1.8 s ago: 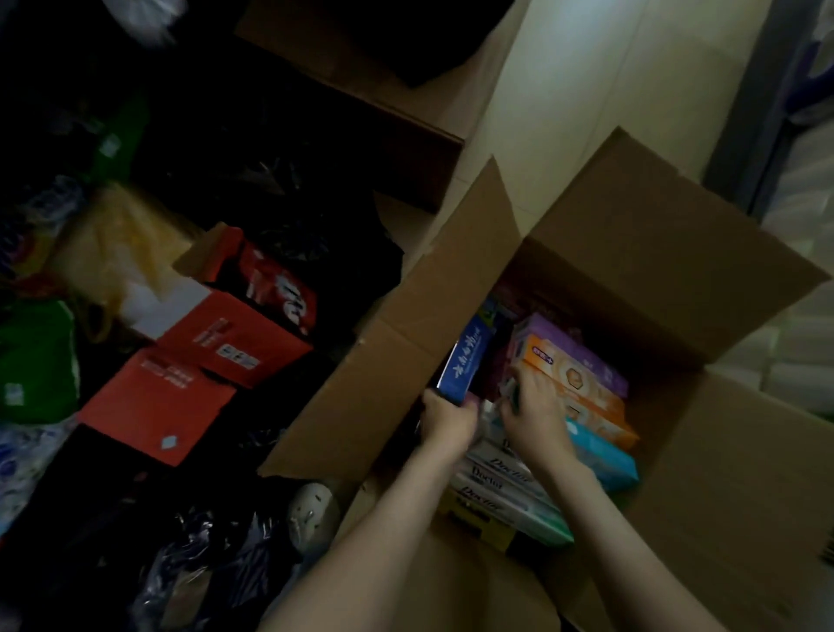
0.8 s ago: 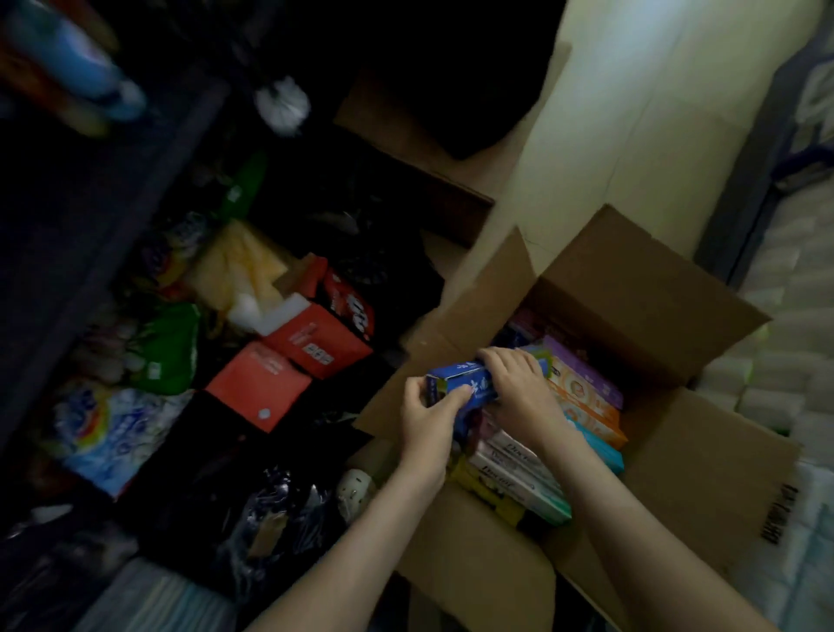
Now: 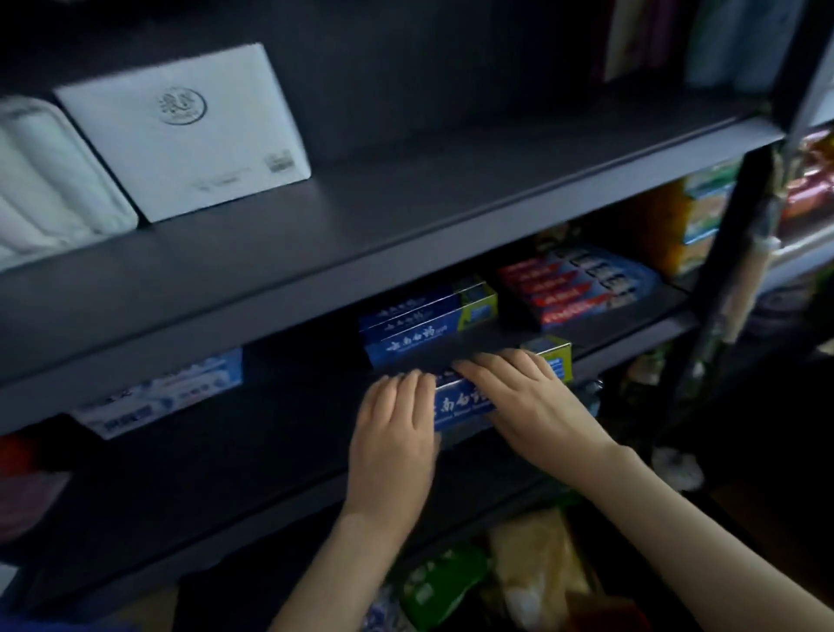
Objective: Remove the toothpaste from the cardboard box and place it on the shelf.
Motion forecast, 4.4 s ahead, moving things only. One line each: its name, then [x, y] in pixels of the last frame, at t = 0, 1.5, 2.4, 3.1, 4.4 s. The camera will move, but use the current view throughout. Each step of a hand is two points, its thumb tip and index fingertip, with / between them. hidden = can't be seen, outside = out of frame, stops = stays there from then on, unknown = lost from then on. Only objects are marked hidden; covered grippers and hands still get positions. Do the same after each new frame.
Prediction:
blue toothpaste box with green end: [472, 390] hidden hidden hidden [435, 330]
blue toothpaste box: hidden hidden outside outside [451, 379]
left hand: [425, 443]/[421, 384] outside outside outside [426, 412]/[403, 365]
right hand: [493, 416]/[462, 363] outside outside outside [484, 399]/[464, 355]

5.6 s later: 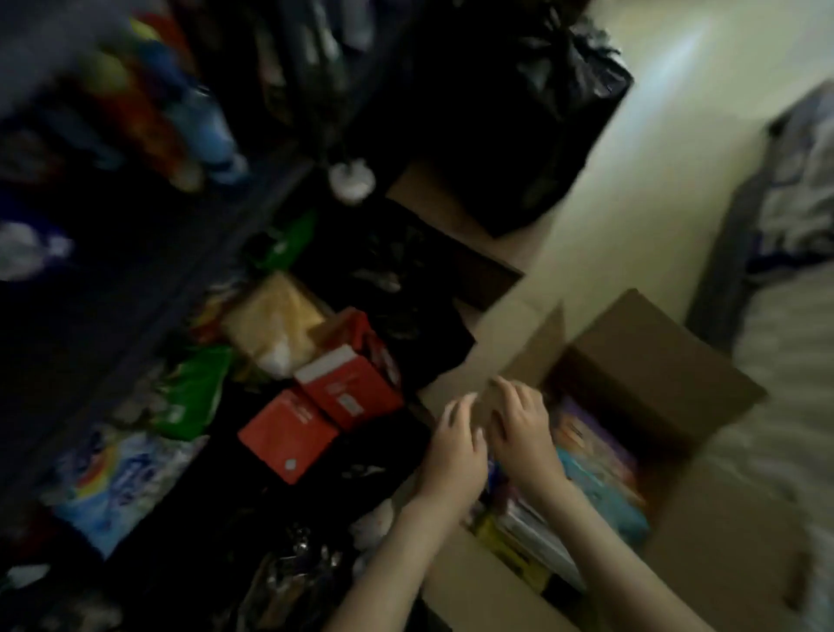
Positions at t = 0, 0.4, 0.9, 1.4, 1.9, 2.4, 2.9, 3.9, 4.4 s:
teal toothpaste box: [597, 493] [586, 488] [613, 514] [478, 550] hidden outside outside outside outside
left hand: [475, 420]/[472, 383] [550, 503]/[543, 467] [566, 500]/[545, 455] [315, 601]/[339, 563] unknown
right hand: [491, 416]/[489, 384] [582, 516]/[602, 473] [626, 522]/[623, 486] [586, 631]/[527, 447] outside outside outside outside [566, 462]/[562, 439]

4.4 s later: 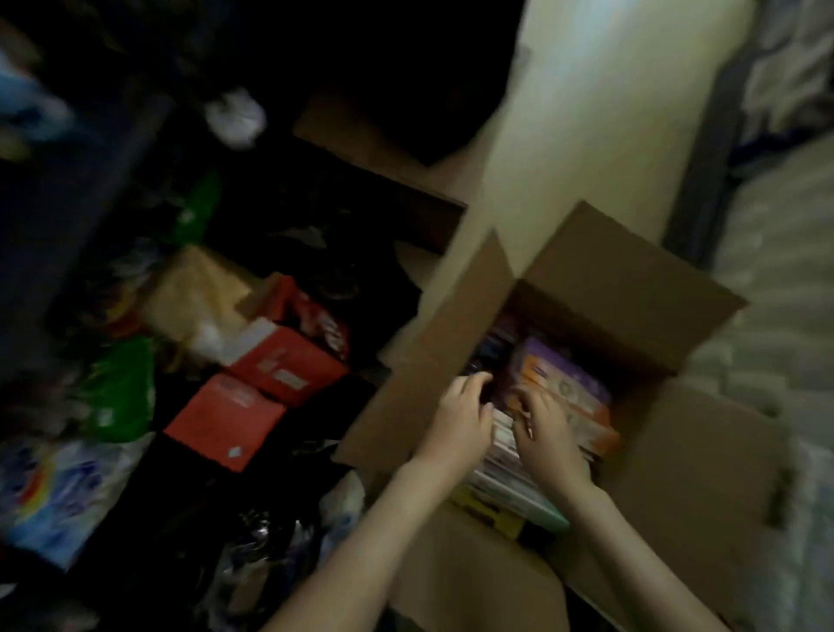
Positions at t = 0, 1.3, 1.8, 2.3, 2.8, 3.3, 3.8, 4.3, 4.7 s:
orange toothpaste box: [573, 426] [100, 308] hidden hidden outside outside stops
left hand: [488, 394]/[489, 366] [16, 318]/[24, 255] unknown
right hand: [511, 414]/[507, 388] [111, 335]/[79, 221] unknown

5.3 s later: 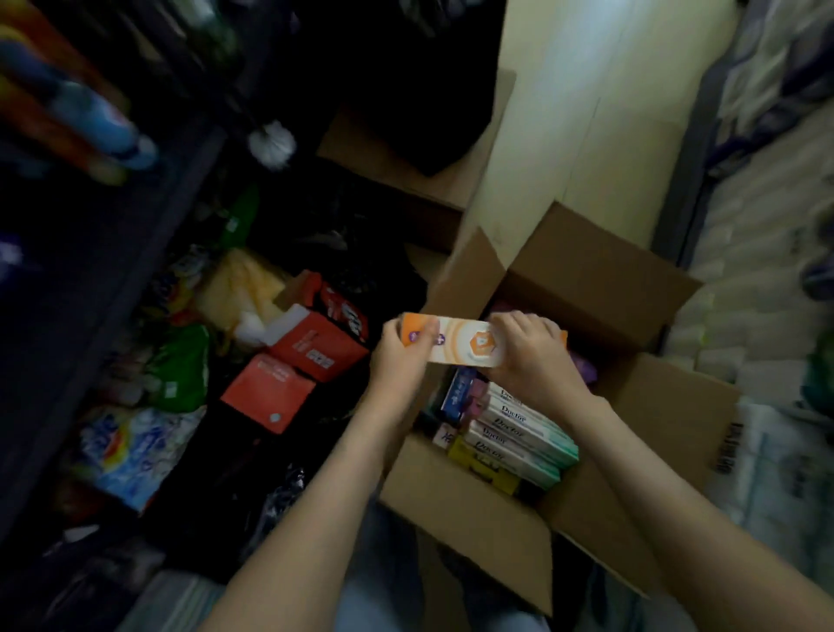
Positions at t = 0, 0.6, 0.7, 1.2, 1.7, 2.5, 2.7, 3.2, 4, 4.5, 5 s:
orange toothpaste box: [477, 341] outside outside outside outside outside stops
purple toothpaste box: [582, 367] [582, 367] [582, 367] [582, 367] [582, 367] [582, 367] [582, 367] [551, 352] [559, 330] [192, 388] hidden
left hand: [434, 316]/[417, 320] outside outside outside outside [135, 293]/[129, 266] [393, 307]/[389, 282] [516, 365]/[513, 341] [562, 318]/[540, 305] [115, 415]/[134, 338] unknown
right hand: [482, 366]/[486, 319] outside outside outside outside [178, 305]/[164, 275] [426, 345]/[421, 318] [546, 365]/[563, 342] [566, 317]/[556, 305] [31, 286]/[199, 253] unknown

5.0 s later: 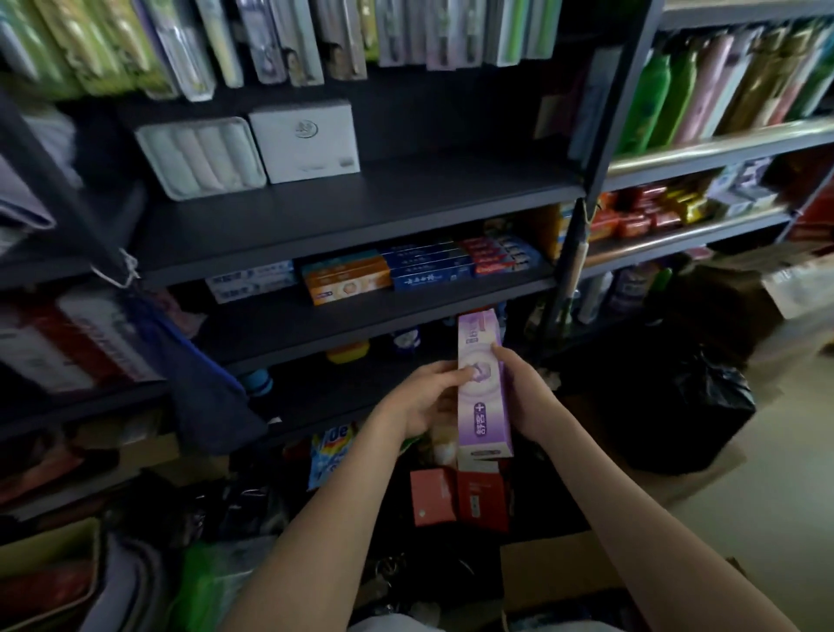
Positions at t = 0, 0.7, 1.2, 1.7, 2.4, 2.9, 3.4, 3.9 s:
purple toothpaste box: [483, 384] [419, 335] [351, 317] [344, 291] [352, 285] stops
left hand: [478, 373]/[479, 372] [399, 352]/[392, 347] [329, 329]/[327, 314] [319, 298]/[306, 293] [369, 311]/[359, 297] [553, 523]/[561, 514] outside outside
right hand: [489, 347]/[466, 361] [424, 341]/[469, 297] [378, 320]/[374, 296] [362, 302]/[363, 272] [394, 316]/[392, 295] [555, 558]/[561, 540] outside outside

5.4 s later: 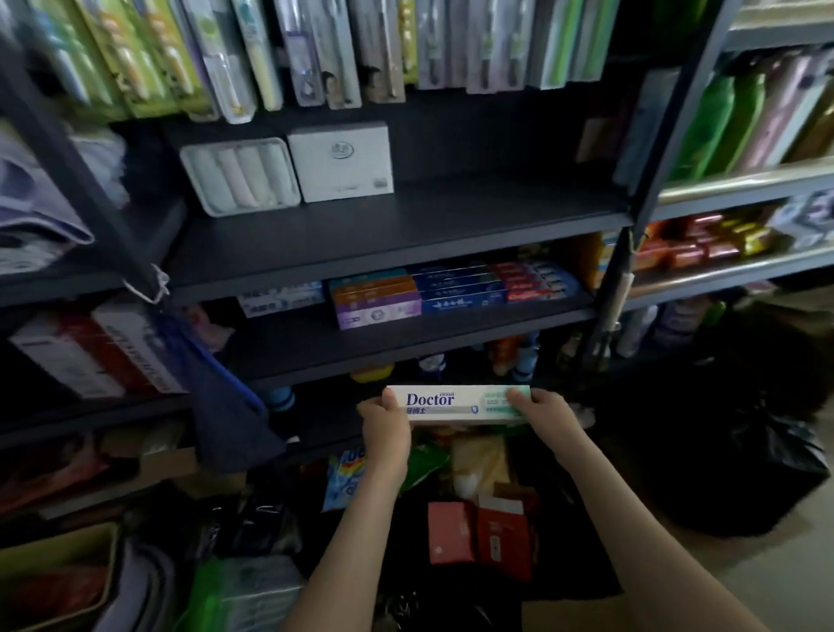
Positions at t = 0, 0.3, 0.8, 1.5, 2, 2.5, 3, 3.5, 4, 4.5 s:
white and green Doctor toothpaste box: [459, 403] [417, 354] [377, 326] [381, 318] stops
white and green Doctor toothpaste box: outside outside outside outside outside outside outside outside [509, 461] [409, 345]
left hand: [383, 387]/[386, 401] [355, 349]/[356, 351] [344, 345]/[344, 324] [376, 339]/[360, 317] [624, 615]/[632, 607] outside outside [659, 622]/[656, 601] [458, 447]/[454, 432] [366, 371]/[355, 340]
right hand: [507, 386]/[511, 400] [455, 337]/[465, 334] [410, 327]/[412, 307] [430, 331]/[436, 317] outside outside outside outside [537, 452]/[574, 469] [447, 345]/[459, 331]

